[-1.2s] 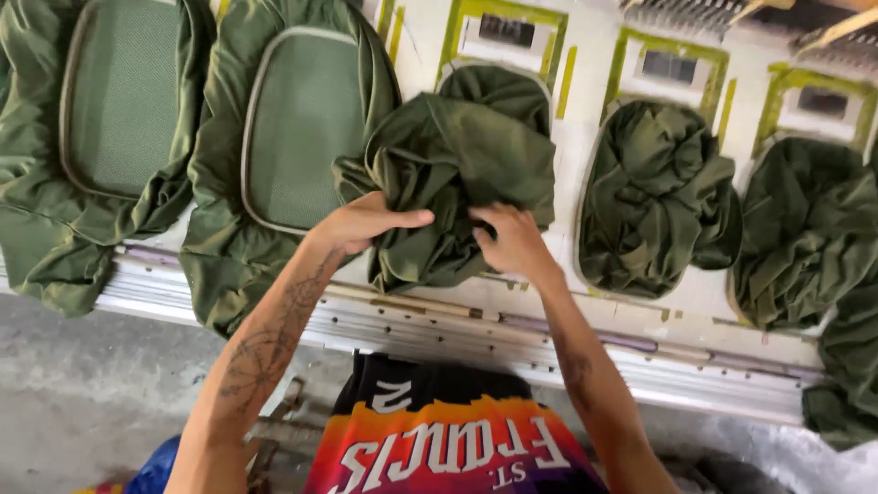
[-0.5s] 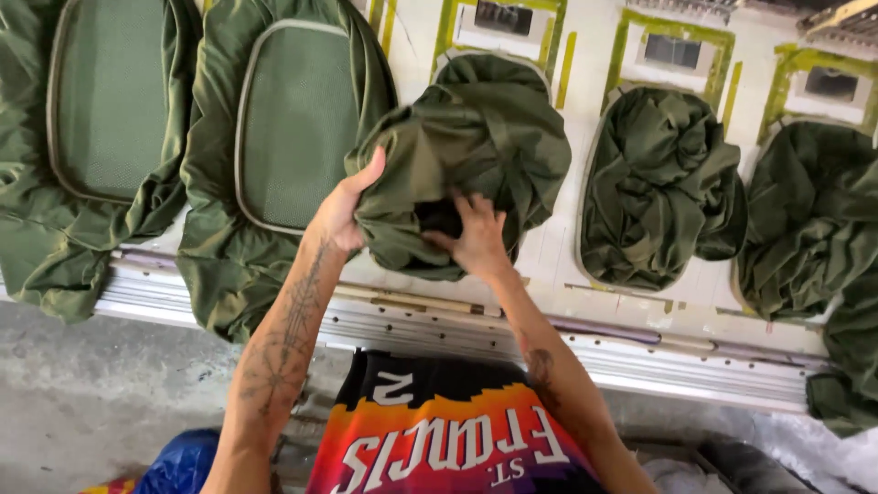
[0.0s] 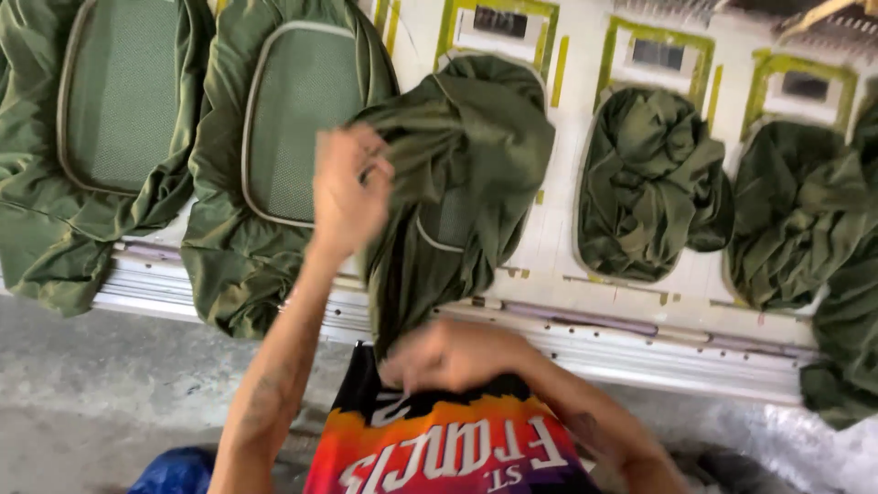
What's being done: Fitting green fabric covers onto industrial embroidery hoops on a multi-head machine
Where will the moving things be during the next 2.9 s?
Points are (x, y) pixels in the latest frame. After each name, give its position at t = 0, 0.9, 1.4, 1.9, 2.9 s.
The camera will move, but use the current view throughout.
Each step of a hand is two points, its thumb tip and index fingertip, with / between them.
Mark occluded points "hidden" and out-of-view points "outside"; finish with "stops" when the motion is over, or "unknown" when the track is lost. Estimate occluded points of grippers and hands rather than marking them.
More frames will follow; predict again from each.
green fabric cover: (453, 185) (450, 157) (455, 141) (456, 150) (451, 120)
left hand: (385, 174)/(378, 148) (388, 51)/(400, 60) (394, 74)/(389, 30) (355, 74)/(364, 34) (542, 189)/(540, 197)
right hand: (416, 366)/(400, 368) (513, 148)/(510, 146) (490, 81)/(477, 88) (560, 43)/(551, 54) outside

